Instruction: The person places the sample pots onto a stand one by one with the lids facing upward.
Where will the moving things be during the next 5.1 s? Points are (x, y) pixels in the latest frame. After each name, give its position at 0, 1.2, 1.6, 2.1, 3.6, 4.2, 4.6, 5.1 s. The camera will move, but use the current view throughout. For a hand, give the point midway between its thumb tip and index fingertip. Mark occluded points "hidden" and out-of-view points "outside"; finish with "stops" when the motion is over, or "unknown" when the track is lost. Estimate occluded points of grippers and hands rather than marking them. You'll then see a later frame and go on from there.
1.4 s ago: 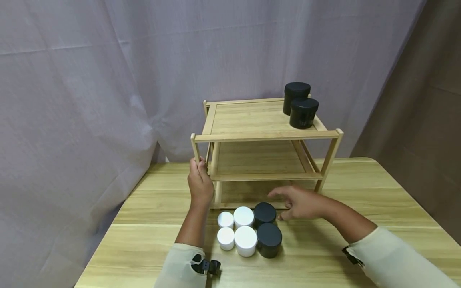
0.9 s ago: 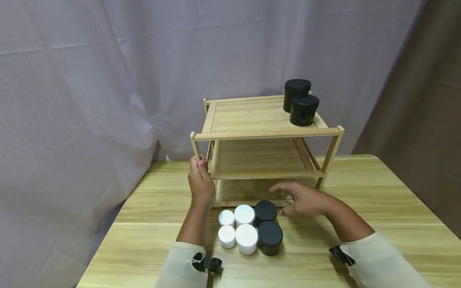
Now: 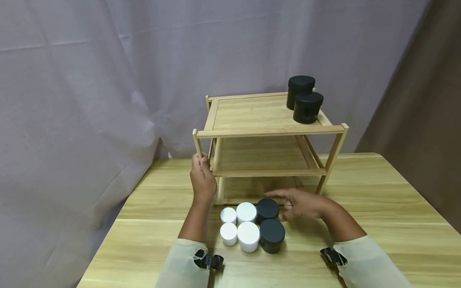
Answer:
black sample pot with lid: (267, 210) (268, 210) (269, 210) (272, 209) (278, 203) (279, 201) (278, 198) (277, 196)
right hand: (280, 206) (277, 209) (277, 209) (279, 208) (286, 203) (286, 199) (285, 196) (283, 193)

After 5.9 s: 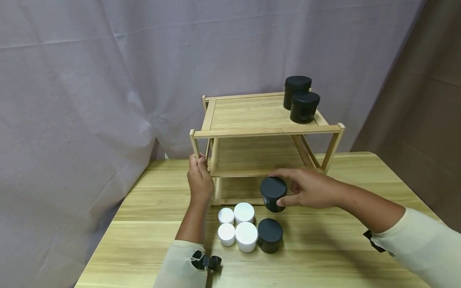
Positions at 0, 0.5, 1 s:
black sample pot with lid: (274, 194) (273, 184) (271, 170)
right hand: (278, 190) (278, 179) (277, 166)

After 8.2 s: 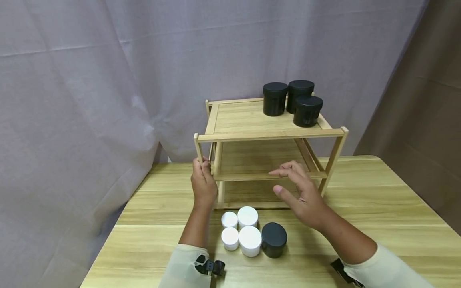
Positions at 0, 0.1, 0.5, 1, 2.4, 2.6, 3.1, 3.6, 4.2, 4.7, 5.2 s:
right hand: (279, 181) (279, 184) (271, 203) (273, 218) (278, 233) (278, 233) (279, 238) (279, 239) (281, 237) (281, 235) (282, 229)

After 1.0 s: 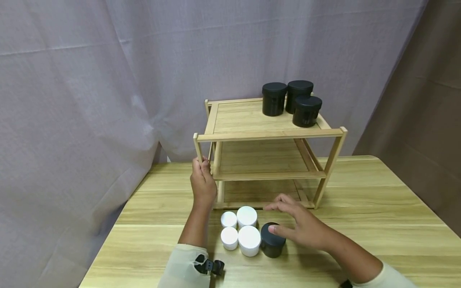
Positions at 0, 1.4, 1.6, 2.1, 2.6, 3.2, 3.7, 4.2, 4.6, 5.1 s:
black sample pot with lid: (272, 240) (272, 240) (272, 240) (273, 240) (273, 242) (275, 241) (275, 240) (276, 235) (277, 231) (282, 229)
right hand: (272, 218) (278, 232) (277, 232) (278, 237) (278, 239) (280, 237) (280, 234) (281, 228) (283, 226) (286, 222)

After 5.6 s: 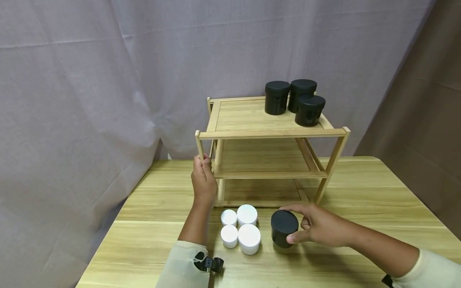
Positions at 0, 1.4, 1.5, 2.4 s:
black sample pot with lid: (285, 229) (289, 197) (289, 193) (288, 149)
right hand: (288, 222) (293, 192) (294, 187) (296, 139)

